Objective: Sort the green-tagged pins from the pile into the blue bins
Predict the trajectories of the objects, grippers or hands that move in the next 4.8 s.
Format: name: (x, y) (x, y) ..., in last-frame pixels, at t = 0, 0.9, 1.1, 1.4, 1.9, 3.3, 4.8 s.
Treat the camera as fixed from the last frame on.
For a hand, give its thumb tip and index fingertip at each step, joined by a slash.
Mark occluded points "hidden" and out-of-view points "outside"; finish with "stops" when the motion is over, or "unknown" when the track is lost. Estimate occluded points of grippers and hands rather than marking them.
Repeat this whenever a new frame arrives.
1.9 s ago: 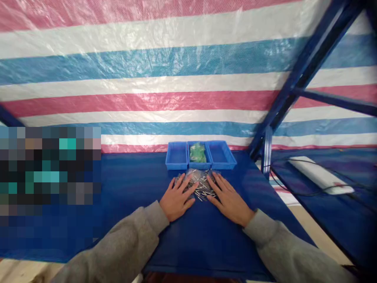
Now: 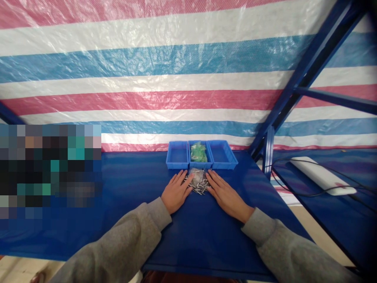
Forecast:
bunch of green plastic packets: (199, 153) (199, 153) (199, 153) (199, 153) (199, 153) (195, 155) (205, 171)
left hand: (192, 189)/(195, 175) (191, 186)/(194, 179) (192, 186)/(196, 177) (190, 183)/(194, 174) (198, 195)/(199, 176) (193, 181)/(195, 170) (192, 189)/(198, 188)
right hand: (209, 189)/(205, 174) (208, 190)/(200, 179) (207, 188)/(199, 179) (210, 185)/(204, 176) (202, 197)/(203, 176) (196, 163)/(192, 152) (203, 174)/(204, 159)

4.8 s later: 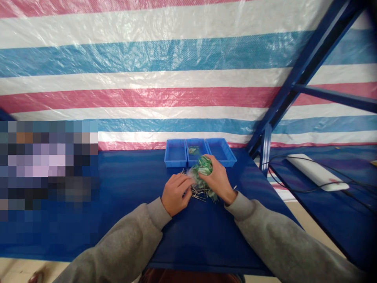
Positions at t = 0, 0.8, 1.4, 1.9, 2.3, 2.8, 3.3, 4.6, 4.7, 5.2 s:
bunch of green plastic packets: (203, 169) (205, 190) (201, 184) (200, 183) (201, 183) (199, 182) (199, 183) (203, 185) stops
left hand: (190, 187)/(196, 186) (208, 216)/(203, 181) (202, 209)/(205, 181) (198, 200)/(201, 175) (196, 194)/(200, 174) (194, 188)/(200, 175) (195, 190)/(199, 172) unknown
right hand: (202, 172)/(202, 157) (213, 192)/(213, 168) (208, 205)/(208, 175) (206, 199)/(206, 177) (205, 198)/(206, 172) (206, 192)/(202, 174) (208, 194)/(204, 172) (215, 200)/(222, 176) (213, 200)/(219, 175) (204, 157)/(202, 151)

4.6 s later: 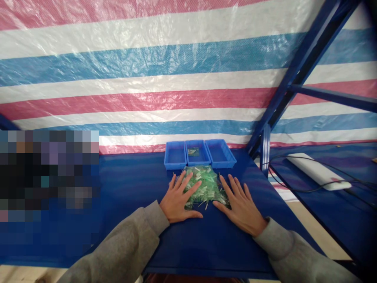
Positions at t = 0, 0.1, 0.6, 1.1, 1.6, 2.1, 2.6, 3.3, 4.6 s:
small clear green packet: (193, 152) (193, 152) (193, 152) (193, 153) (200, 160) (199, 173) hidden hidden hidden
right hand: (216, 202)/(222, 178) (213, 202)/(219, 177) (204, 159)/(201, 152) (192, 154)/(190, 153) (204, 162)/(197, 157) (214, 184)/(205, 171) (209, 208)/(207, 176) (210, 201)/(207, 176) (208, 203)/(204, 178)

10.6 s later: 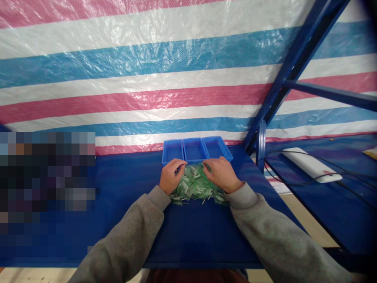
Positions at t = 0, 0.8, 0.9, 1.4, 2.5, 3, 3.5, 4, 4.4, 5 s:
left hand: (186, 166)/(189, 165) (195, 166)/(194, 165) (194, 165)/(192, 162) (190, 161)/(189, 159) (196, 164)/(195, 156) (198, 165)/(196, 161) (199, 165)/(197, 164) (194, 158)/(193, 160) (198, 166)/(196, 158) (198, 163)/(194, 164)
right hand: (205, 166)/(203, 166) (199, 164)/(199, 164) (199, 165)/(200, 164) (204, 165)/(196, 160) (205, 165)/(199, 161) (205, 164)/(201, 159) (204, 165)/(201, 163) (204, 166)/(200, 164) (206, 165)/(201, 160) (208, 163)/(202, 159)

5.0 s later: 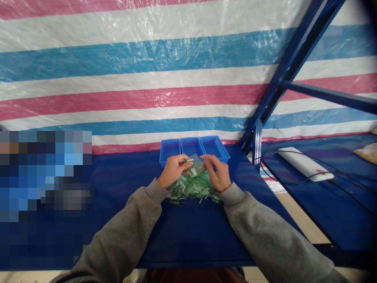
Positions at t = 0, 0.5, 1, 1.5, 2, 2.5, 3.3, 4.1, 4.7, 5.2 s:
left hand: (195, 163)/(191, 163) (195, 163)/(193, 160) (196, 164)/(193, 166) (194, 160)/(193, 160) (191, 158)/(190, 155) (195, 163)/(193, 160) (196, 166)/(195, 167) (193, 162)/(192, 163) (194, 163)/(193, 165) (192, 158)/(192, 158)

